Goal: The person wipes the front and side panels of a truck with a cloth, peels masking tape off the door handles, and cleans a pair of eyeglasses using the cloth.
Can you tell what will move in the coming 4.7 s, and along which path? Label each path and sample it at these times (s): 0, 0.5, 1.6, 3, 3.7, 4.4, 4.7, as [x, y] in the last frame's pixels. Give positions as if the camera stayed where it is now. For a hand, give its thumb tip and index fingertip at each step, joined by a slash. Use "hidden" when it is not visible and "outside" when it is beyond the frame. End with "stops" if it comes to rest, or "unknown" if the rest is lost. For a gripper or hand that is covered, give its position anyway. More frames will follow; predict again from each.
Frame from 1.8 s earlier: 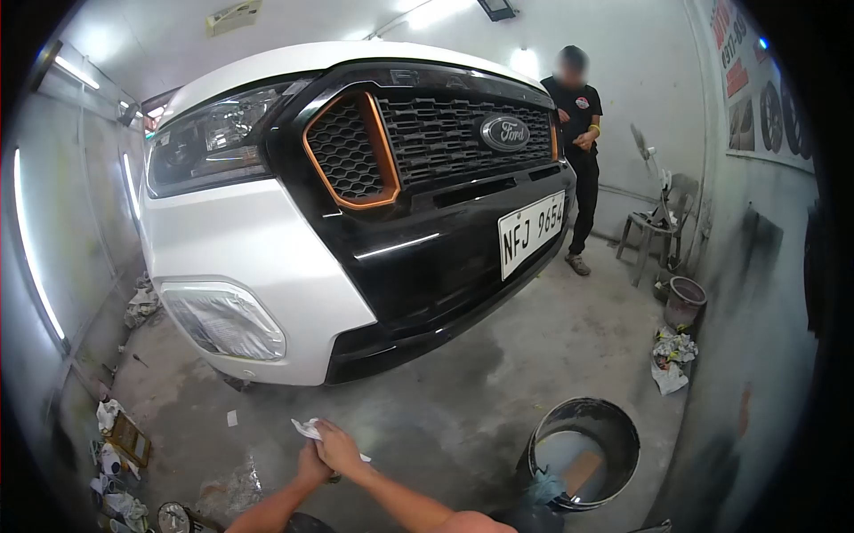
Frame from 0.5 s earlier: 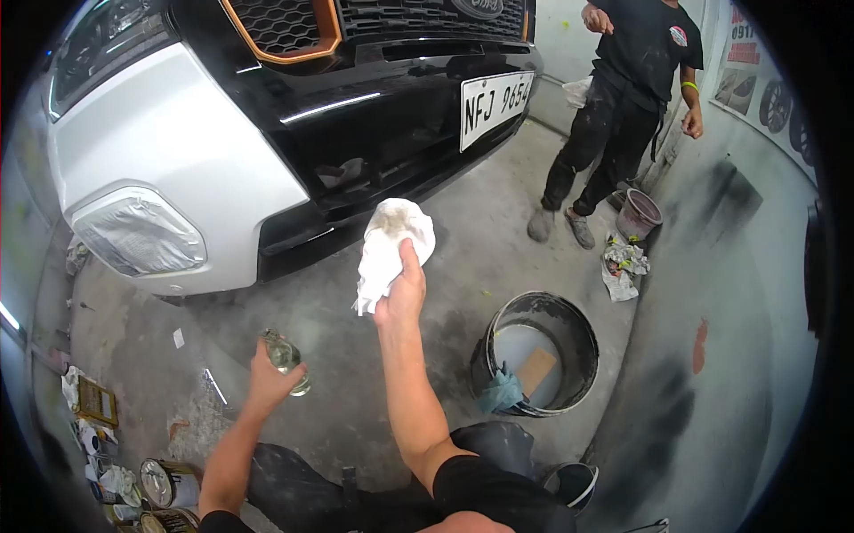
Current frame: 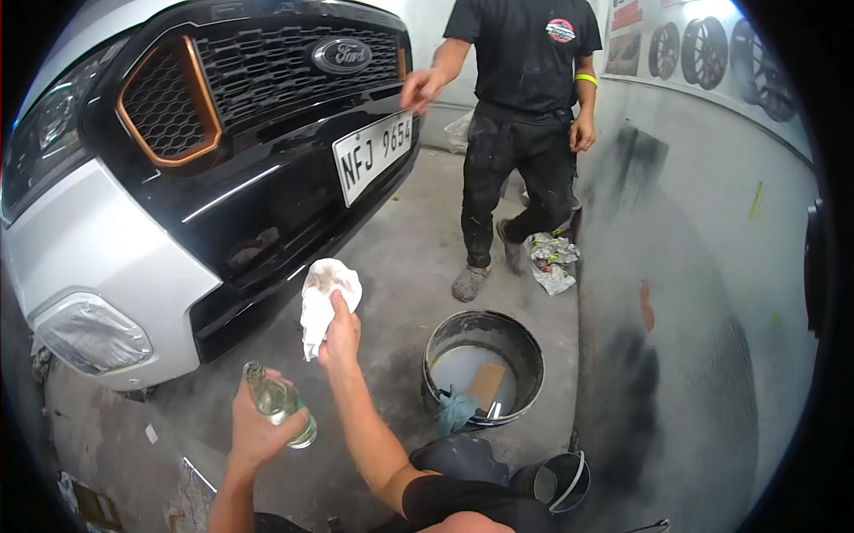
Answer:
white cloth: [327, 300] hidden [472, 91] hidden hidden hidden hidden
clear glass bottle with green label: [280, 406] [355, 312] [299, 335] [275, 315] [259, 318] [282, 305] [281, 305]
left hand: [304, 413]/[275, 379] [380, 317]/[352, 279] [322, 340]/[296, 305] [299, 420]/[287, 399] [104, 213]/[84, 158] [137, 199]/[124, 146] [132, 179]/[118, 130]
right hand: [337, 291]/[326, 285] [351, 297]/[342, 293] [331, 300]/[300, 293] [267, 350]/[267, 307] [254, 357]/[254, 310] [277, 345]/[274, 296] [277, 344]/[273, 300]

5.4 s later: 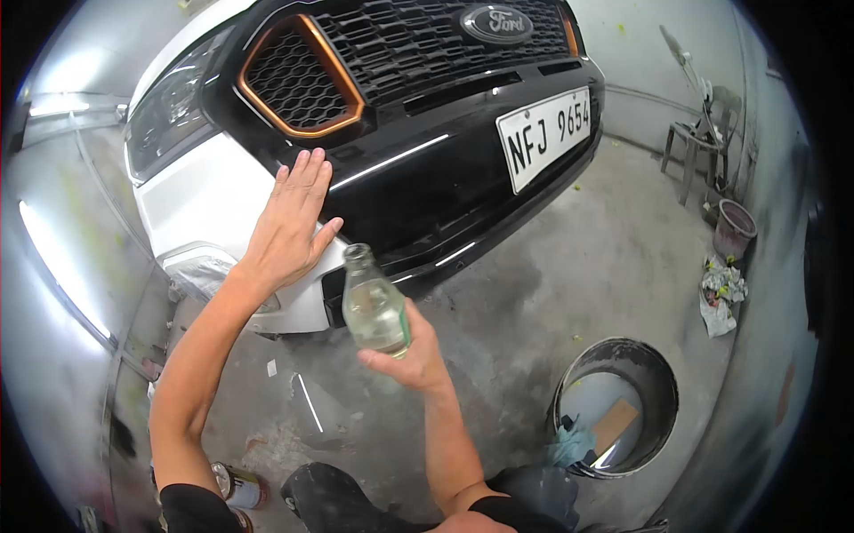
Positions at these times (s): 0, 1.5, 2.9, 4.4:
clear glass bottle with green label: [375, 309] [365, 318] [397, 310] [351, 350]
left hand: [331, 226]/[328, 162] [439, 180]/[404, 126] [440, 185]/[398, 126] [378, 363]/[356, 321]
right hand: [359, 354]/[374, 297] [374, 371]/[394, 294] [404, 361]/[421, 285] [359, 389]/[355, 337]

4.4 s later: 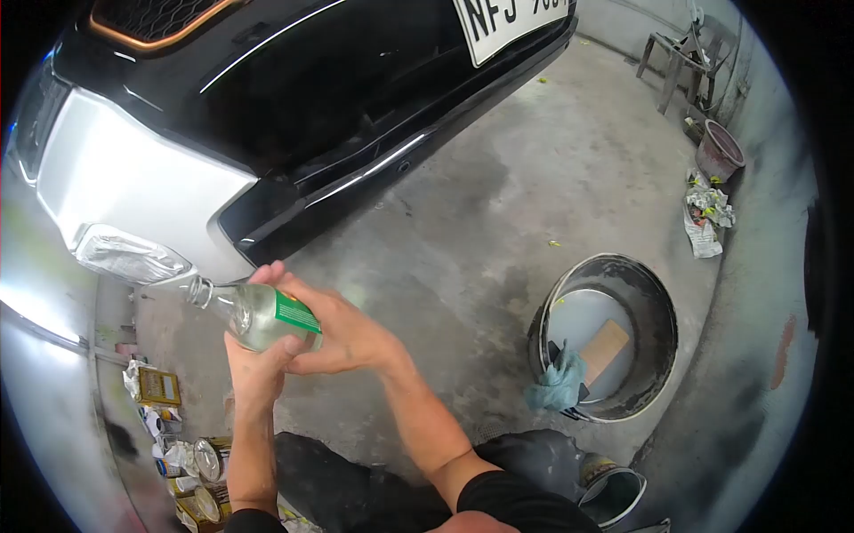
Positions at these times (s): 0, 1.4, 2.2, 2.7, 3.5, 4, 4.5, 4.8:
white cloth: hidden hidden hidden hidden hidden hidden [367, 349] [245, 377]
clear glass bottle with green label: [263, 316] [247, 378] [262, 372] [278, 355] [275, 353] [279, 351] [282, 356] [269, 394]
left hand: [295, 335]/[266, 270] [268, 392]/[252, 358] [285, 385]/[265, 355] [303, 371]/[283, 342] [299, 370]/[280, 339] [300, 373]/[286, 340] [300, 392]/[298, 344] [284, 432]/[286, 380]
right hand: [285, 366]/[267, 294] [409, 143]/[415, 118] [309, 253]/[273, 216] [310, 162]/[264, 91] [350, 181]/[279, 106] unknown

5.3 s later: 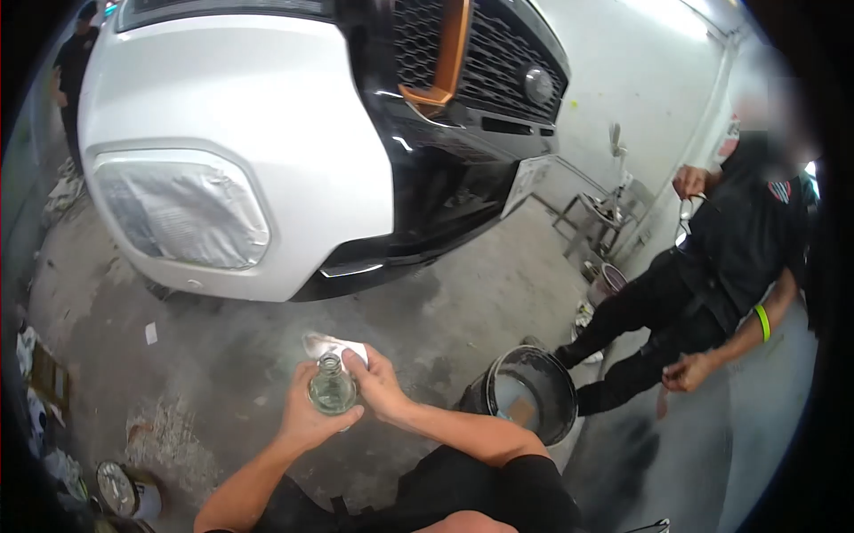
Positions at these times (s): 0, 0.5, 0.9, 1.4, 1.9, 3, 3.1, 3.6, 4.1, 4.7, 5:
white cloth: [336, 349] [373, 389] [373, 381] [382, 370] [375, 372] [348, 375] [349, 384] [354, 353] [391, 347] [464, 174] [429, 84]
clear glass bottle with green label: [332, 386] [329, 399] [329, 394] [327, 382] [331, 387] [329, 387] [329, 390] [324, 383] [340, 375] [332, 386] [312, 384]
left hand: [361, 413]/[338, 374] [355, 421]/[342, 380] [356, 413]/[337, 374] [350, 404]/[327, 375] [356, 411]/[344, 375] [337, 412]/[314, 388] [330, 417]/[309, 398] [339, 401]/[315, 378] [366, 391]/[336, 365] [356, 400]/[328, 376] [336, 399]/[307, 375]
right hand: [346, 351]/[337, 348] [362, 353]/[346, 357] [351, 377]/[347, 363] [394, 334]/[374, 338] [391, 332]/[375, 337] [354, 371]/[346, 362] [350, 374]/[344, 373] [350, 372]/[344, 352] [396, 330]/[376, 327] [494, 183]/[483, 162] [454, 80]/[442, 67]

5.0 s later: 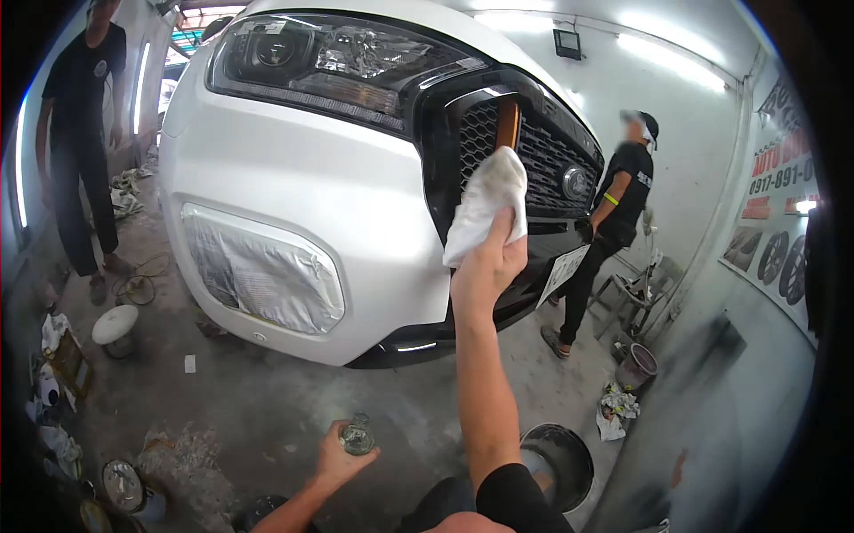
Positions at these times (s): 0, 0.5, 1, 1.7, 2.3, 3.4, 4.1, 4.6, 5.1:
white cloth: [486, 203] [484, 351] [431, 130] [425, 114] [518, 281] [569, 262] [272, 35] [265, 36] [272, 27]
clear glass bottle with green label: [356, 436] [362, 439] [364, 437] [366, 434] [344, 426] [354, 433] [314, 396] [293, 400] [229, 393]
left hand: [377, 450]/[353, 428] [385, 454]/[362, 430] [385, 451]/[361, 429] [385, 451]/[362, 429] [365, 440]/[342, 421] [379, 450]/[353, 430] [332, 412]/[313, 392] [308, 419]/[291, 394] [244, 405]/[225, 389]
right hand: [506, 209]/[498, 193] [499, 319]/[492, 308] [432, 152]/[422, 125] [421, 132]/[407, 108] [541, 249]/[537, 243] [595, 267]/[612, 254] [245, 76]/[233, 37] [234, 83]/[227, 37] [249, 69]/[241, 26]

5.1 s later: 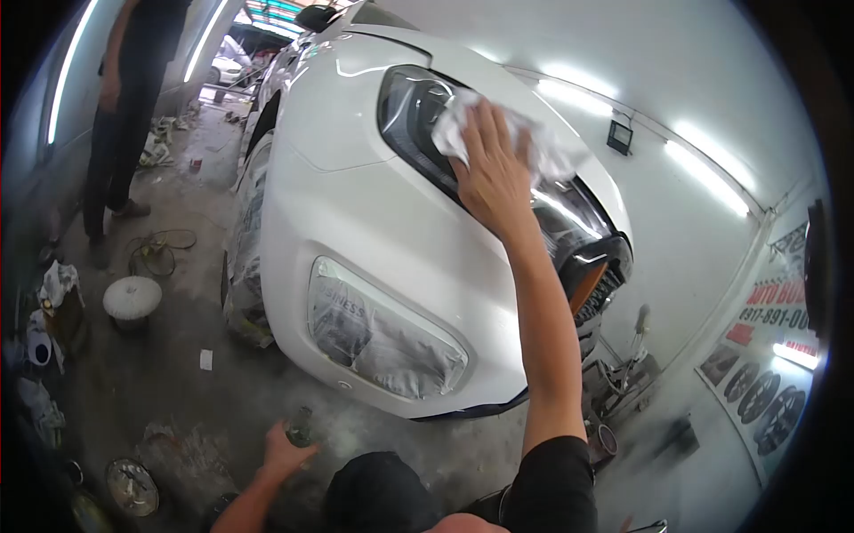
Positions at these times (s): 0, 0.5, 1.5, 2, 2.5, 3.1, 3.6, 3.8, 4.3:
white cloth: [500, 137] [421, 111] [574, 290] [368, 426] [227, 399] [590, 131] [520, 81] [518, 105] [519, 73]
clear glass bottle with green label: [299, 429] [292, 416] [278, 416] [259, 415] [241, 413] [142, 393] [340, 40] [387, 29] [378, 24]
left hand: [317, 444]/[291, 423] [310, 431]/[285, 411] [295, 428]/[274, 410] [277, 424]/[253, 406] [234, 447]/[198, 435] [235, 415]/[141, 326] [414, 102]/[324, 59] [439, 72]/[372, 44] [426, 56]/[377, 41]
right hand: [455, 159]/[469, 111] [375, 150]/[377, 120] [580, 292]/[581, 276] [391, 403]/[382, 389] [229, 379]/[214, 382] [600, 121]/[578, 139] [474, 52]/[478, 39] [500, 93]/[497, 86] [487, 57]/[485, 44]

